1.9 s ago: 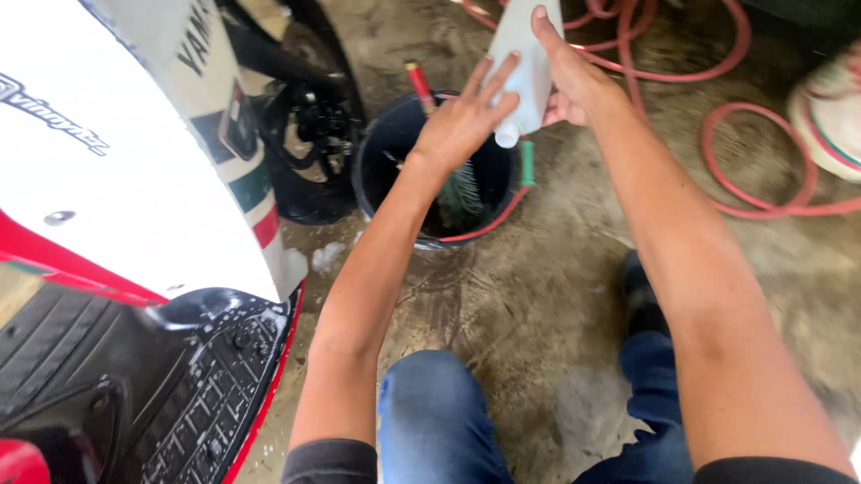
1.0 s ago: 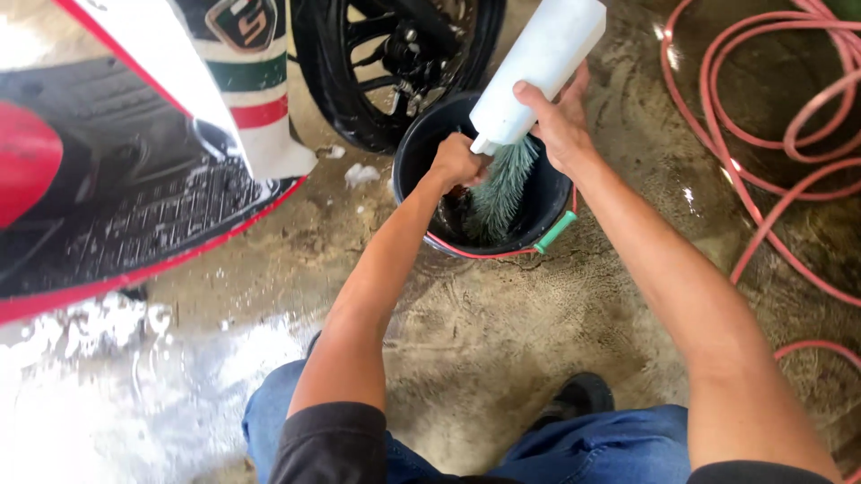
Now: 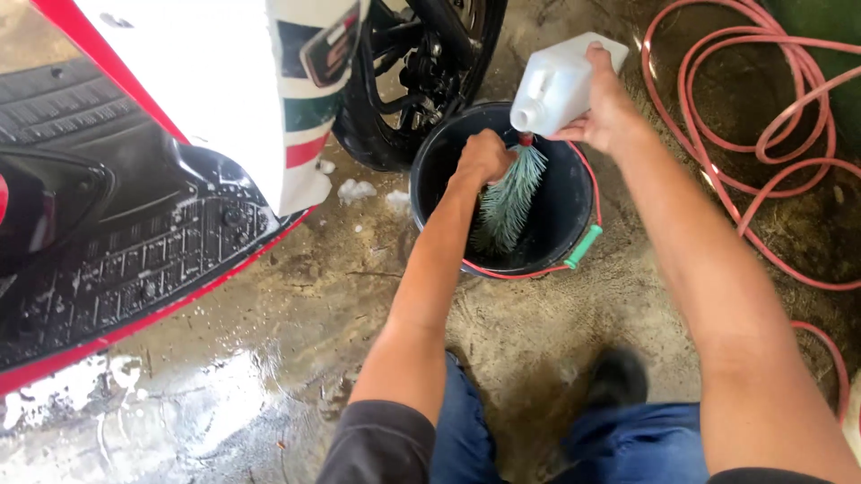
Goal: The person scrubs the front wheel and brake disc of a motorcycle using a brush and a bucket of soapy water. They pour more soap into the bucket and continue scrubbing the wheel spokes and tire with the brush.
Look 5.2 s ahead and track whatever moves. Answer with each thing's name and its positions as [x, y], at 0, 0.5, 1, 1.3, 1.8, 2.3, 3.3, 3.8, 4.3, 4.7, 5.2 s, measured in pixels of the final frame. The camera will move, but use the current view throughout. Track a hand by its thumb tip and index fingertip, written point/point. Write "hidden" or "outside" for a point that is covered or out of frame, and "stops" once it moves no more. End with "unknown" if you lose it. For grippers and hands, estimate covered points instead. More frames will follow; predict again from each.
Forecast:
white plastic soap jug: [565, 83] [581, 72] [614, 96] [582, 86] [594, 34] [593, 18] outside outside outside outside outside
black bucket with red and green handle: [503, 190] [503, 190] [519, 164] [522, 149] [544, 115] [547, 92] [540, 23] outside outside outside outside
green bristle brush with red handle: [513, 186] [513, 186] [541, 139] [537, 104] [550, 62] [542, 38] outside outside outside outside outside
left hand: [516, 159]/[505, 152] [508, 164]/[491, 129] [508, 186]/[492, 188] [510, 150]/[500, 163] [527, 111]/[517, 117] [543, 84]/[529, 104] [535, 6]/[521, 31] outside outside outside [459, 51]/[456, 55]
right hand: [595, 44]/[568, 75] [586, 30]/[571, 65] [590, 85]/[598, 93] [580, 54]/[577, 84] outside/[591, 18] outside outside outside outside outside [497, 31]/[501, 35]

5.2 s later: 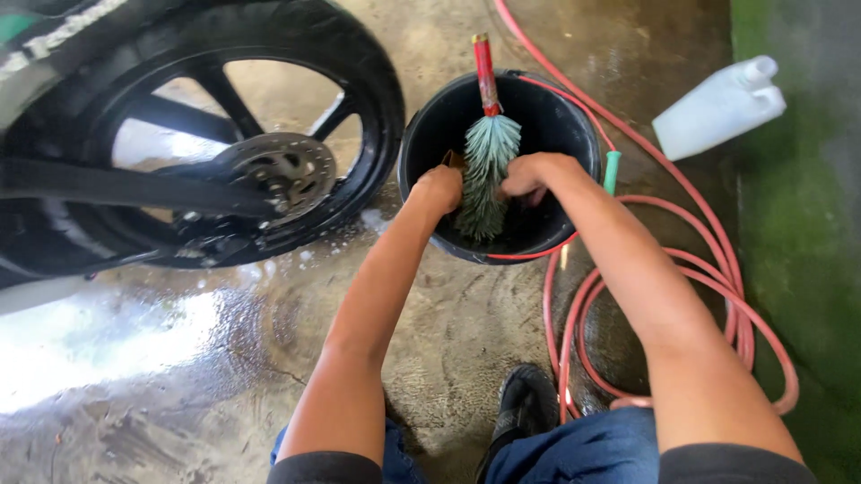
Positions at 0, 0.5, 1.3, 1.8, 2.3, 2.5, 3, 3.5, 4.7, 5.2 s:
green bristle brush with red handle: [491, 145] [537, 146] [500, 152] stops
small wooden-handled paintbrush: hidden hidden [441, 140] [293, 201] [281, 208] [188, 293] [164, 291] [149, 306] [238, 256] [221, 274]
left hand: [451, 192]/[452, 189] [476, 190]/[456, 170] [364, 218]/[361, 204] [248, 250]/[248, 257] [167, 273]/[153, 272] [165, 258]/[152, 260] [180, 266]/[148, 246] [173, 269]/[149, 248] [168, 266]/[168, 243] [170, 263]/[174, 239]
right hand: [495, 202]/[510, 200] [505, 183]/[504, 168] [422, 146]/[422, 139] [264, 202]/[261, 192] [260, 211]/[257, 202] [180, 295]/[173, 284] [152, 298]/[138, 284] [142, 313]/[128, 299] [216, 262]/[217, 248] [206, 271]/[201, 261]

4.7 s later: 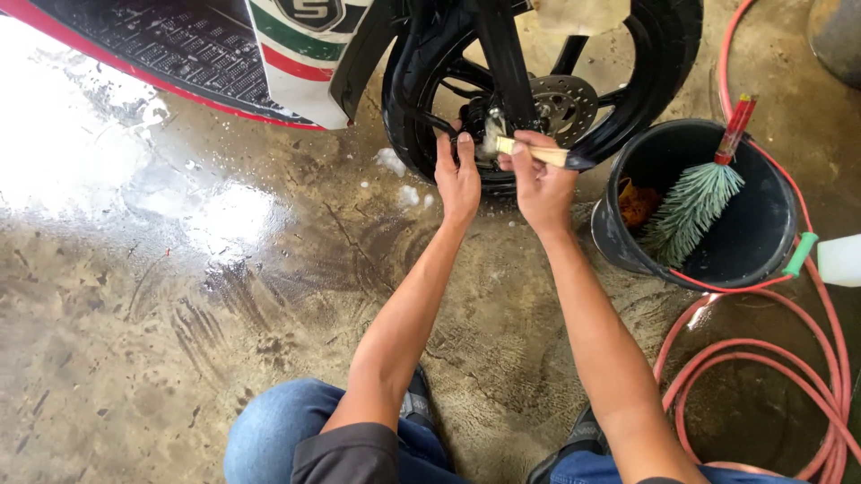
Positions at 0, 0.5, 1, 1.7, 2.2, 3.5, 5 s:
small wooden-handled paintbrush: [531, 151] [519, 156] [512, 143] [510, 135] [498, 135] [475, 122] [450, 149]
left hand: [464, 135]/[458, 121] [472, 132]/[469, 119] [460, 125]/[450, 119] [439, 139]/[422, 114] [437, 143]/[412, 118] [424, 141]/[421, 123] [459, 140]/[452, 141]
right hand: [512, 147]/[512, 139] [509, 148]/[513, 138] [507, 139]/[513, 123] [499, 139]/[500, 133] [482, 132]/[487, 121] [459, 118]/[462, 111] [528, 118]/[543, 92]

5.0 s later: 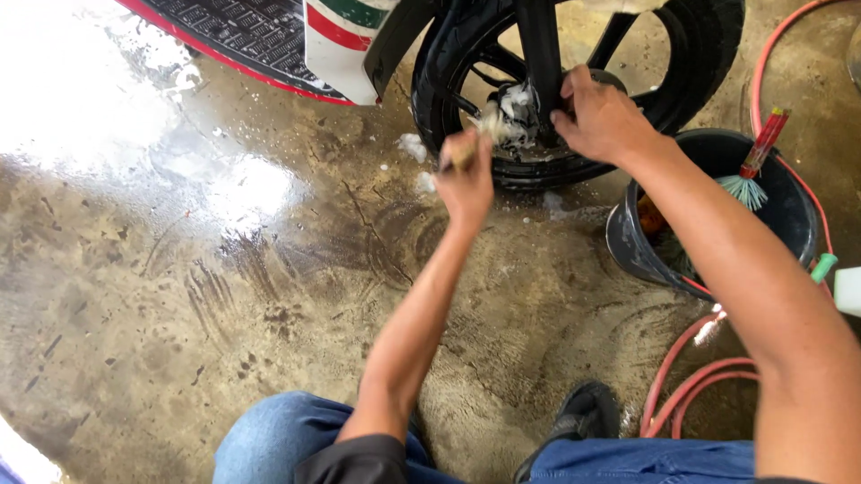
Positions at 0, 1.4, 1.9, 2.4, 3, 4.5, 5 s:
small wooden-handled paintbrush: [474, 145] [473, 140] [462, 114] [484, 156] [434, 149] [437, 156] [471, 101]
left hand: [484, 136]/[476, 137] [475, 148]/[469, 143] [481, 113]/[479, 103] [491, 158]/[485, 166] [451, 145]/[450, 139] [458, 155]/[455, 149] [493, 104]/[484, 93]
right hand: [556, 121]/[573, 98] [548, 151]/[564, 97] [549, 151]/[564, 104] [549, 149]/[567, 98] [552, 150]/[567, 96] [558, 156]/[577, 101] [556, 160]/[568, 103]

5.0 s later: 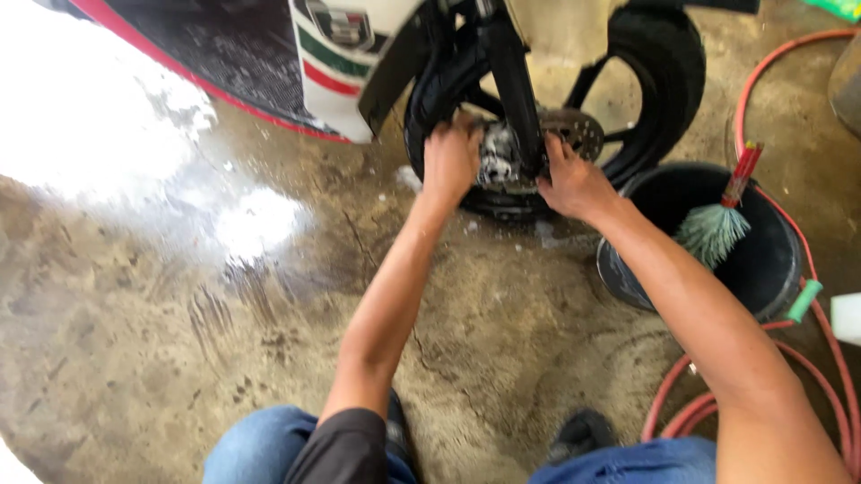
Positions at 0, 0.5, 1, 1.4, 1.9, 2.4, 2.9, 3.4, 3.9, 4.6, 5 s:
small wooden-handled paintbrush: [457, 126] [464, 112] [464, 129] [500, 143] [515, 157] [532, 156] [501, 175] [510, 164] [514, 156] [533, 189] [502, 176]
left hand: [477, 129]/[470, 119] [475, 119]/[472, 127] [480, 134]/[472, 129] [509, 153]/[511, 136] [479, 184]/[478, 115] [474, 187]/[477, 117] [479, 179]/[466, 117] [450, 163]/[470, 123] [464, 175]/[466, 130] [462, 183]/[460, 143] [478, 180]/[464, 138]
right hand: [541, 179]/[549, 126] [543, 180]/[554, 126] [537, 172]/[560, 123] [497, 175]/[509, 130] [496, 164]/[499, 155] [507, 155]/[507, 161] [489, 172]/[493, 169] [488, 158]/[492, 150] [497, 158]/[501, 154] [514, 179]/[516, 176] [491, 168]/[494, 156]

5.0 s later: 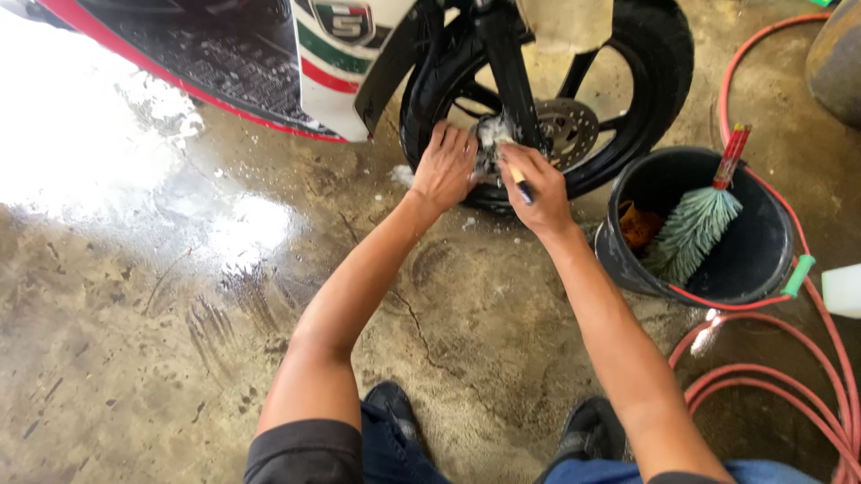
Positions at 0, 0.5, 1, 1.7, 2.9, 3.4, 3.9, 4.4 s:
small wooden-handled paintbrush: [513, 168] [553, 149] [495, 157] [499, 97] [532, 136] [557, 130] [558, 149] [536, 205]
left hand: [484, 175]/[468, 136] [493, 162]/[482, 112] [476, 123]/[491, 110] [454, 57]/[476, 44] [476, 84]/[481, 73] [490, 108]/[486, 99] [497, 118]/[487, 93] [496, 186]/[492, 128]
right hand: [501, 161]/[504, 150] [529, 142]/[531, 138] [495, 149]/[482, 138] [530, 88]/[473, 84] [514, 127]/[515, 115] [529, 127]/[531, 122] [534, 147]/[531, 145] [520, 192]/[524, 176]

